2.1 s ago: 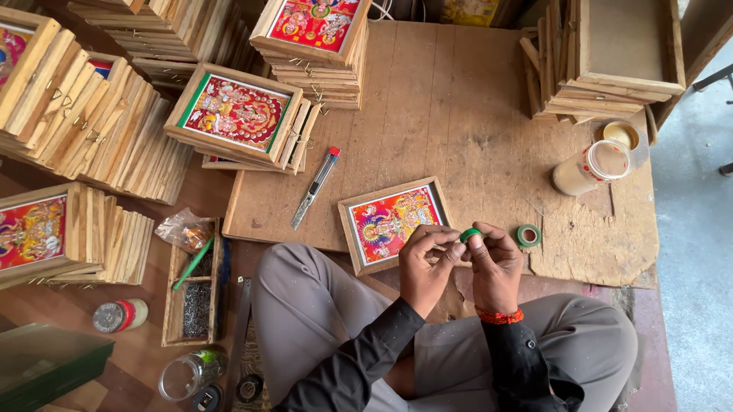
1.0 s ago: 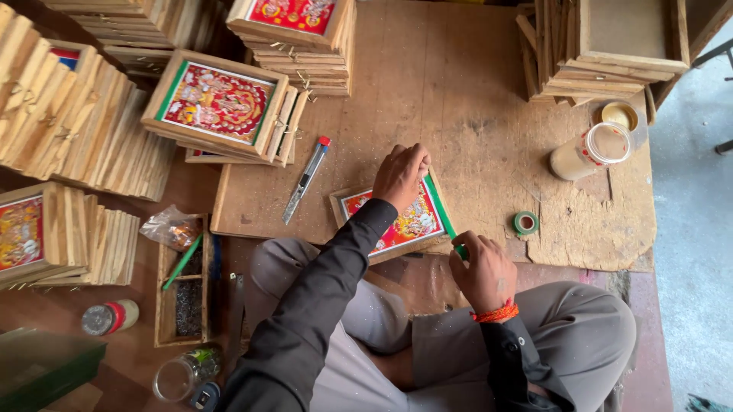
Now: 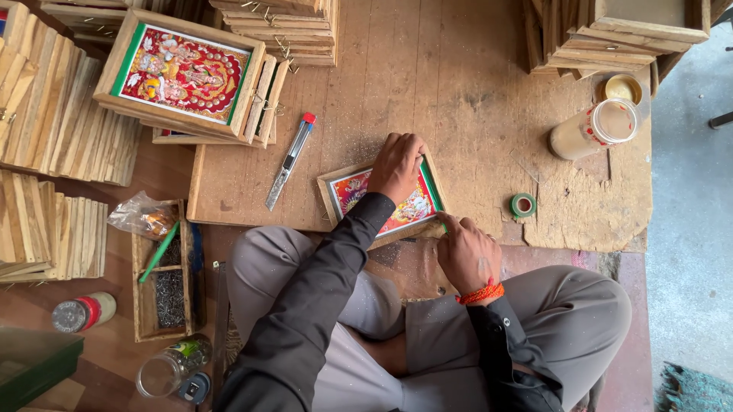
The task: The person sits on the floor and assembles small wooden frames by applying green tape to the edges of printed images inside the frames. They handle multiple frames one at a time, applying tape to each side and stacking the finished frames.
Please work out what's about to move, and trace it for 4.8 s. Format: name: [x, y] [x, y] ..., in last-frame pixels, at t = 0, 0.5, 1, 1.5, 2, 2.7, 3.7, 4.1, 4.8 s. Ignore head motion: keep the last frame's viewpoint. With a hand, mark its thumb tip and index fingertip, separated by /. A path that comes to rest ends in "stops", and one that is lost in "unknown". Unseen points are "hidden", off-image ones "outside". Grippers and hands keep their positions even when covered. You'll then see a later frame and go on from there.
green tape roll: [444, 228] [446, 229] [446, 227] [448, 230] [448, 230] [450, 229] [446, 237] [450, 236] [466, 220]
wooden frame with sun chariot deity print: [383, 200] [385, 197] [382, 204] [383, 203] [383, 201] [376, 198] [376, 198] [381, 203] [393, 213]
thin clear glass strip: hidden hidden hidden hidden hidden [510, 171] hidden hidden [476, 129]
left hand: [418, 155]/[416, 153] [413, 155]/[414, 142] [406, 198]/[442, 212] [411, 179]/[423, 176] [400, 169]/[410, 159] [507, 165]/[518, 157] [411, 212]/[416, 207] [381, 175]/[392, 166] [397, 255]/[384, 235]
right hand: [447, 236]/[439, 213] [446, 236]/[443, 213] [441, 234]/[448, 207] [445, 237]/[447, 209] [448, 240]/[447, 206] [446, 243]/[449, 221] [448, 246]/[442, 205] [449, 246]/[449, 203] [475, 220]/[479, 191]

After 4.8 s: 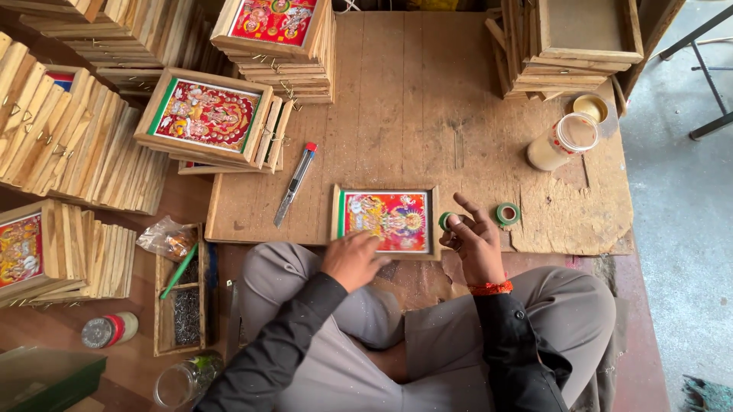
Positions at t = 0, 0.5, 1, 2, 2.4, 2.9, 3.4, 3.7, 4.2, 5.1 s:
green tape roll: [448, 222] [441, 224] [450, 253] [443, 243] stops
left hand: [389, 259]/[377, 242] [436, 233]/[435, 228] [428, 195]/[419, 196] [425, 182]/[421, 184] [414, 182]/[418, 183] [424, 216]/[433, 212] [421, 213]/[428, 208] [421, 206]/[426, 199] [420, 199]/[423, 180] [429, 230]/[432, 228]
right hand: [454, 221]/[458, 197] [446, 227]/[444, 212] [440, 249]/[447, 248] [440, 259]/[435, 237] [440, 246]/[439, 218] [443, 252]/[446, 213] stops

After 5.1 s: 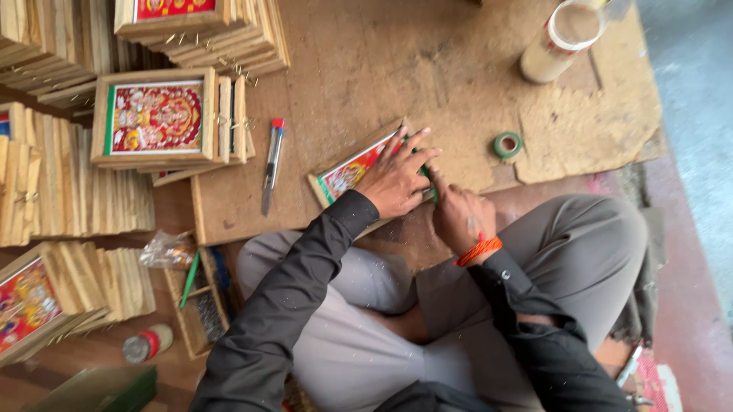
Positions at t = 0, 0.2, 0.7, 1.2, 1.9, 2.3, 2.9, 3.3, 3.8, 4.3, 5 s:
green tape roll: [434, 195] [435, 196] [440, 200] [439, 203] [443, 203] [441, 204] [439, 206] [464, 195] [452, 195] [445, 201] [452, 193]
wooden frame with sun chariot deity print: [372, 177] [370, 183] [370, 183] [370, 183] [370, 183] [370, 183] [368, 180] [368, 184] [264, 157] [127, 125] [135, 122]
wooden frame with red three-deity print: [175, 6] [175, 6] [175, 6] [175, 6] [175, 6] [175, 6] [175, 6] [175, 6] [175, 6] [175, 6] outside
thin clear glass strip: hidden hidden hidden [418, 187] [421, 189] [438, 162] [467, 115] stops
left hand: [418, 187]/[420, 183] [434, 105]/[455, 90] [419, 120]/[417, 114] [401, 194]/[410, 185] [404, 190]/[416, 185] [406, 183]/[405, 177] [417, 198]/[428, 189] [419, 208]/[420, 187] [289, 220]/[298, 199] [163, 149]/[158, 128] [232, 54]/[212, 21]
right hand: [442, 206]/[435, 168] [440, 207]/[434, 164] [437, 207]/[433, 165] [430, 211]/[428, 167] [437, 211]/[431, 167] [441, 214]/[433, 166] [439, 216]/[431, 166] [448, 196]/[465, 151] [442, 196]/[461, 152] [432, 200]/[449, 157] [437, 194]/[457, 150]

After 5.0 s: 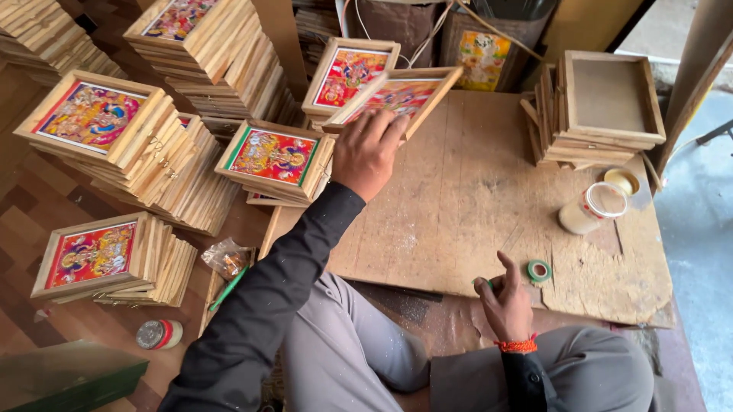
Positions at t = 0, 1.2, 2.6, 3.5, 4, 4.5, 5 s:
green tape roll: [490, 286] [475, 277] hidden [471, 271] [479, 274] stops
wooden frame with red three-deity print: [395, 101] [419, 246] [417, 244] [418, 245] [421, 251] [422, 247] [426, 253]
left hand: [398, 138]/[398, 119] [428, 308]/[425, 275] [443, 217]/[438, 220] [447, 262]/[461, 264] [437, 232]/[445, 218] [448, 251]/[460, 255] [429, 223]/[448, 219]
right hand: [478, 282]/[502, 254] [479, 276]/[492, 251] [474, 279]/[465, 259] [468, 279]/[469, 254] stops

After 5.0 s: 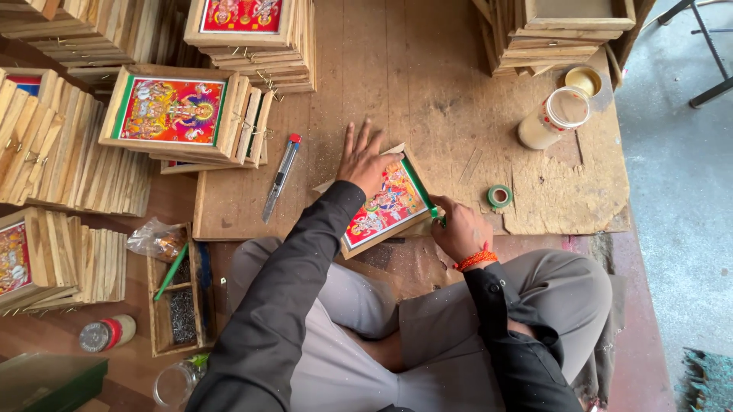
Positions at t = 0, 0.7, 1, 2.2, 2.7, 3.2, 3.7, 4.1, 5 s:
green tape roll: [440, 219] [439, 217] [439, 217] [440, 218] [439, 200] [432, 213] [426, 214] [440, 241] [422, 231]
wooden frame with red three-deity print: [378, 201] [372, 194] [372, 194] [376, 200] [367, 190] [368, 205] stops
left hand: [378, 165]/[399, 157] [472, 158]/[472, 153] [415, 186]/[407, 185] [361, 177]/[368, 174] [360, 232]/[355, 222] [426, 227]/[426, 219] [412, 213]/[414, 215] [409, 166]/[403, 165] [402, 165]/[397, 156]
right hand: [440, 221]/[430, 196] [434, 225]/[438, 214] [435, 223]/[430, 196] [440, 226]/[434, 190] [440, 197]/[454, 163] [437, 211]/[437, 188] [425, 220]/[430, 200] [431, 242]/[438, 236] [422, 240]/[420, 219]

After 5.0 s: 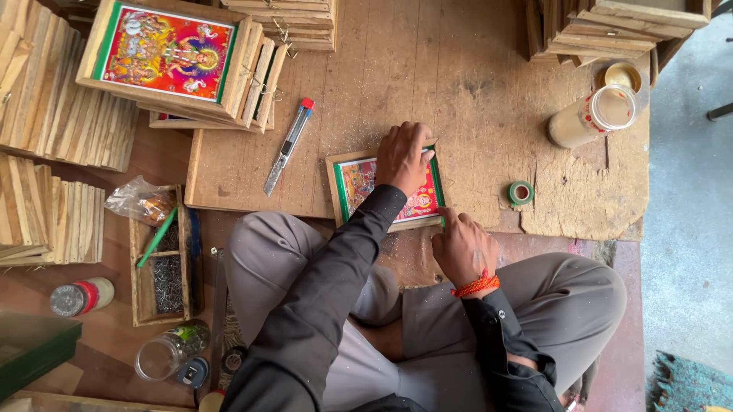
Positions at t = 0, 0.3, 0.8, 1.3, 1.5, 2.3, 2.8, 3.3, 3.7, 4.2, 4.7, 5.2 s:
green tape roll: [443, 224] [448, 227] [451, 233] [453, 235] [452, 235] [454, 234] [452, 233] [450, 235] [455, 231] [470, 224] [463, 225] [477, 225]
wooden frame with red three-deity print: [386, 190] [388, 188] [388, 194] [390, 193] [391, 193] [390, 193] [389, 188] [389, 188] [392, 190] [266, 103] [96, 56] [154, 52]
wooden frame with red deity print: outside outside outside outside outside outside outside outside outside outside outside [370, 5]
left hand: [428, 150]/[425, 139] [411, 205]/[436, 209] [403, 160]/[426, 150] [415, 166]/[413, 158] [386, 176]/[384, 169] [363, 184]/[364, 183] [425, 209]/[433, 208] [434, 177]/[434, 176] [412, 226]/[417, 203] [263, 180]/[276, 164] [220, 64]/[221, 17] [371, 90]/[399, 66]
right hand: [443, 235]/[443, 212] [445, 234]/[450, 199] [445, 233]/[447, 200] [447, 236]/[449, 202] [446, 235]/[448, 201] [447, 237]/[448, 200] [447, 236]/[448, 200] [447, 240]/[449, 198] [447, 236]/[456, 197] [462, 221]/[493, 181] [449, 225]/[478, 184] [467, 223]/[498, 186]

